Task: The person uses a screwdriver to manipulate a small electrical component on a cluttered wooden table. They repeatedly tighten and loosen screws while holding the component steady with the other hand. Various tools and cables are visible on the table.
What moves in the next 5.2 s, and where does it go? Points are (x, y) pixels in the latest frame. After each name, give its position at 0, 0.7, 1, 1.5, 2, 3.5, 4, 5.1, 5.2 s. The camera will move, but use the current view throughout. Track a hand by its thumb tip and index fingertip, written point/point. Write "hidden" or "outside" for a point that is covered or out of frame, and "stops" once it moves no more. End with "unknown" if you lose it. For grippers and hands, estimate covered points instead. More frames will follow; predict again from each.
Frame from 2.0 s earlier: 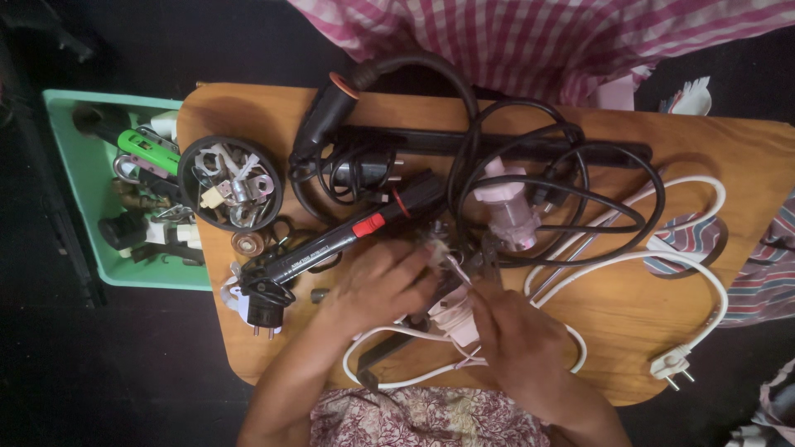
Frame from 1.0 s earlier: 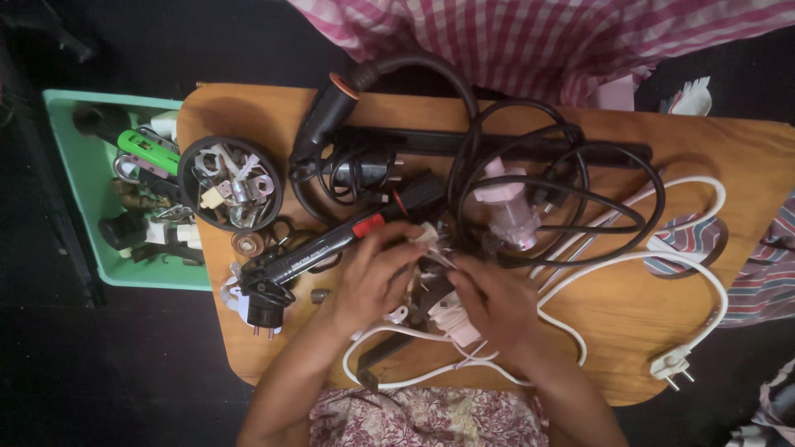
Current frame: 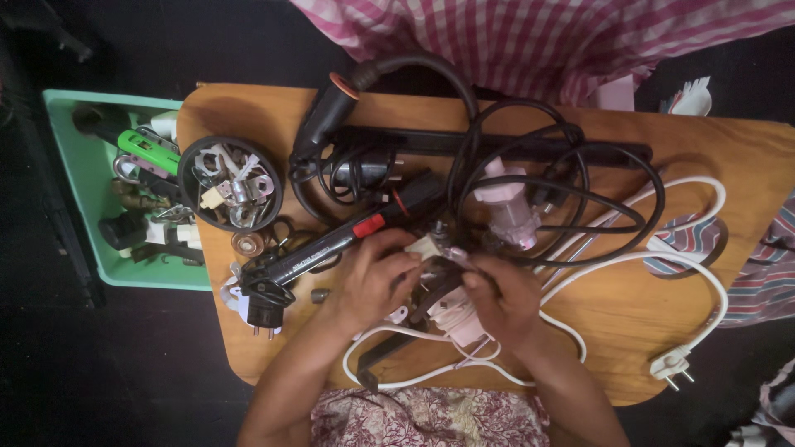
small black component with cream-colored end: (411, 255) (410, 253) (413, 266) (413, 243) (430, 247) (415, 275) (405, 269) (413, 259) (412, 259)
slim metal hand tool with dark handle: (472, 267) (477, 267) (484, 257) (469, 277) (472, 265) (444, 290) (452, 285) (447, 280) (445, 281)
left hand: (428, 268)/(412, 252) (428, 259)/(413, 249) (426, 274)/(417, 256) (425, 259)/(415, 241) (419, 270)/(434, 258) (419, 293)/(406, 262) (420, 275)/(399, 258) (425, 266)/(408, 249) (419, 263)/(407, 247)
right hand: (467, 276)/(468, 262) (479, 270)/(474, 259) (483, 270)/(486, 248) (478, 302)/(485, 280) (474, 290)/(482, 274) (443, 292)/(446, 288) (456, 307)/(467, 283) (450, 305)/(455, 281) (449, 306)/(457, 280)

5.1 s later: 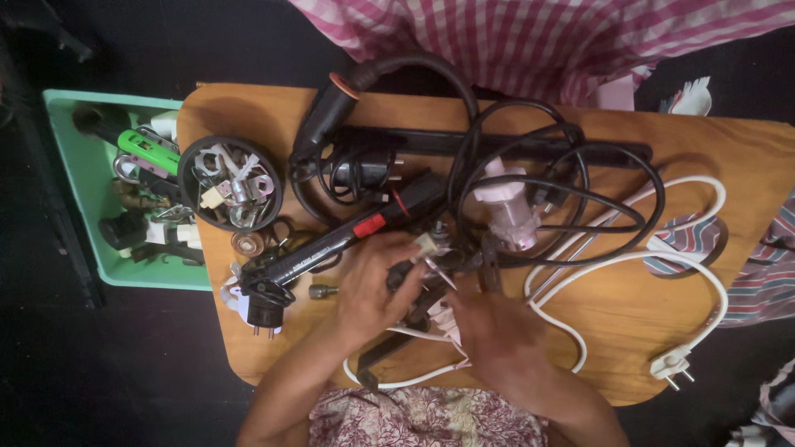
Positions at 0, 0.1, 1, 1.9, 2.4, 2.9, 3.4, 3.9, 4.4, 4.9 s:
small black component with cream-colored end: (414, 258) (412, 258) (411, 262) (390, 267) (387, 262) (405, 267) (401, 275) (377, 261) (383, 248) (400, 265)
slim metal hand tool with dark handle: (447, 279) (446, 281) (447, 282) (426, 289) (464, 286) (449, 282) (447, 293) (452, 302) (537, 267) (468, 293)
left hand: (425, 266)/(409, 248) (419, 263)/(408, 247) (418, 272)/(409, 257) (378, 268)/(381, 256) (387, 272)/(376, 249) (424, 281)/(410, 267) (410, 295)/(398, 280) (367, 276)/(368, 251) (401, 260)/(368, 239) (414, 292)/(389, 249)
right hand: (450, 304)/(455, 281) (449, 305)/(458, 279) (448, 307)/(454, 280) (430, 306)/(438, 287) (473, 304)/(476, 284) (458, 306)/(460, 283) (456, 318)/(458, 296) (455, 310)/(459, 297) (547, 286)/(522, 271) (468, 299)/(467, 287)

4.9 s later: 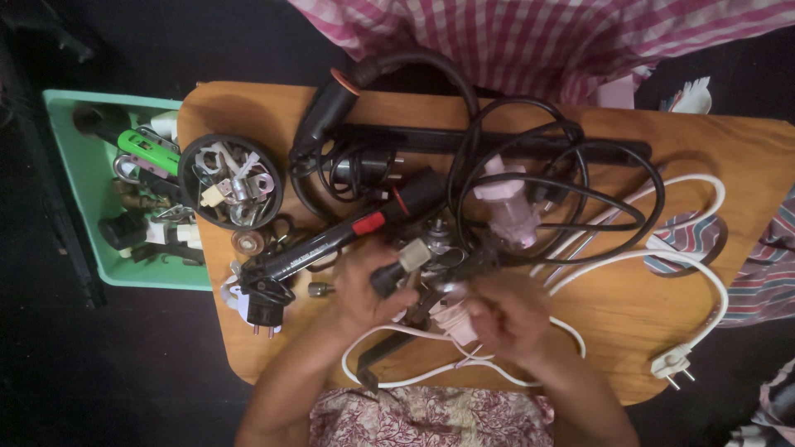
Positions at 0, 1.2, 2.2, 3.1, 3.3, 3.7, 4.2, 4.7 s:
slim metal hand tool with dark handle: (470, 293) (456, 274) (467, 266) (456, 263) (459, 262) (462, 266) (455, 275) (453, 273)
left hand: (415, 292)/(390, 250) (418, 271)/(408, 254) (427, 261)/(419, 243) (417, 258)/(409, 241) (432, 273)/(408, 242) (415, 263)/(401, 247) (406, 257)/(394, 242) (418, 251)/(404, 241)
right hand: (470, 300)/(468, 287) (449, 276)/(460, 266) (464, 267)/(468, 257) (450, 265)/(461, 257) (454, 264)/(463, 256) (458, 268)/(466, 260) (456, 287)/(466, 273) (456, 289)/(466, 272)

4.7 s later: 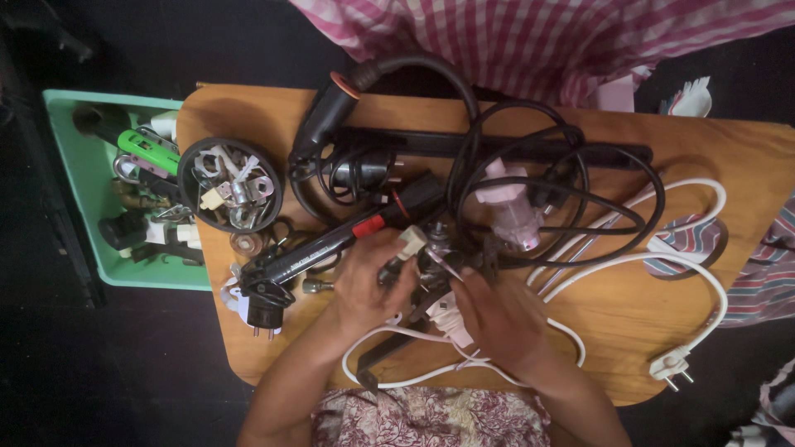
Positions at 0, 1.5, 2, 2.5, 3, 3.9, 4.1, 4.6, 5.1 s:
slim metal hand tool with dark handle: (453, 273) (450, 265) (454, 262) (454, 262) (462, 259) (475, 254) (469, 248) (485, 252) (450, 266)
right hand: (456, 289)/(466, 272) (448, 274)/(457, 259) (455, 270)/(464, 257) (455, 271)/(463, 255) (480, 288)/(483, 282) (478, 263)/(486, 247) (470, 253)/(479, 237) (491, 267)/(495, 252) (454, 282)/(462, 265)

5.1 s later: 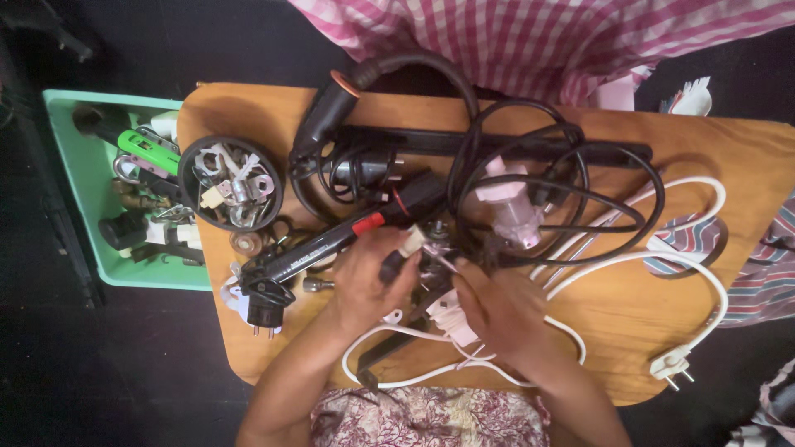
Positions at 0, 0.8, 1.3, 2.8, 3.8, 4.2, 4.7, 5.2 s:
small black component with cream-colored end: (402, 253) (404, 272) (410, 266) (401, 259) (425, 256) (405, 261) (412, 254) (412, 262)
slim metal hand tool with dark handle: (450, 266) (436, 295) (452, 276) (456, 274) (467, 273) (447, 274) (460, 273) (448, 273)
left hand: (415, 254)/(400, 237) (407, 287)/(402, 255) (423, 269)/(403, 256) (416, 260)/(393, 246) (427, 275)/(436, 260) (419, 263)/(406, 256) (417, 264)/(407, 249) (420, 268)/(418, 259)
right hand: (455, 281)/(462, 265) (443, 300)/(449, 285) (466, 304)/(469, 276) (462, 289)/(469, 273) (468, 295)/(479, 283) (447, 288)/(452, 269) (469, 293)/(476, 276) (452, 302)/(461, 277)

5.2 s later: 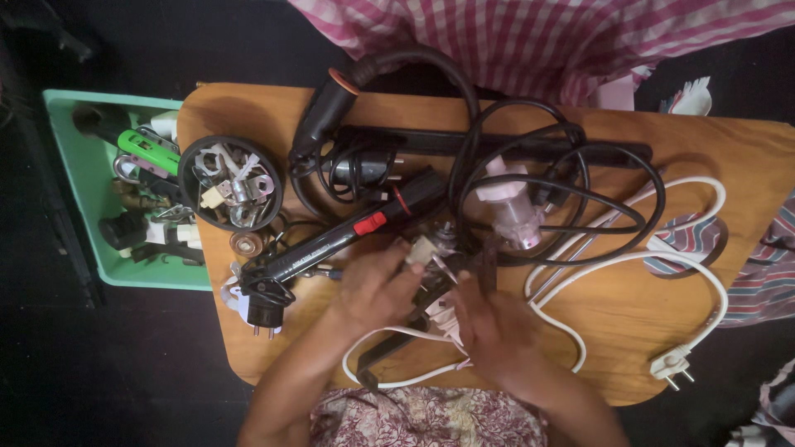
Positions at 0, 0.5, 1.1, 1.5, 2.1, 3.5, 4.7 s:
slim metal hand tool with dark handle: (448, 273) (527, 285) (513, 273) (511, 273) (512, 273) (503, 268) (464, 280)
left hand: (420, 268)/(419, 259) (426, 256)/(409, 241) (429, 256)/(413, 240) (422, 255)/(419, 235) (423, 255)/(422, 232) (425, 259)/(420, 239) (425, 261)/(438, 251)
right hand: (452, 302)/(461, 278) (523, 286)/(528, 275) (509, 277)/(517, 264) (507, 276)/(517, 261) (509, 276)/(518, 263) (500, 273)/(510, 260) (473, 313)/(481, 289)

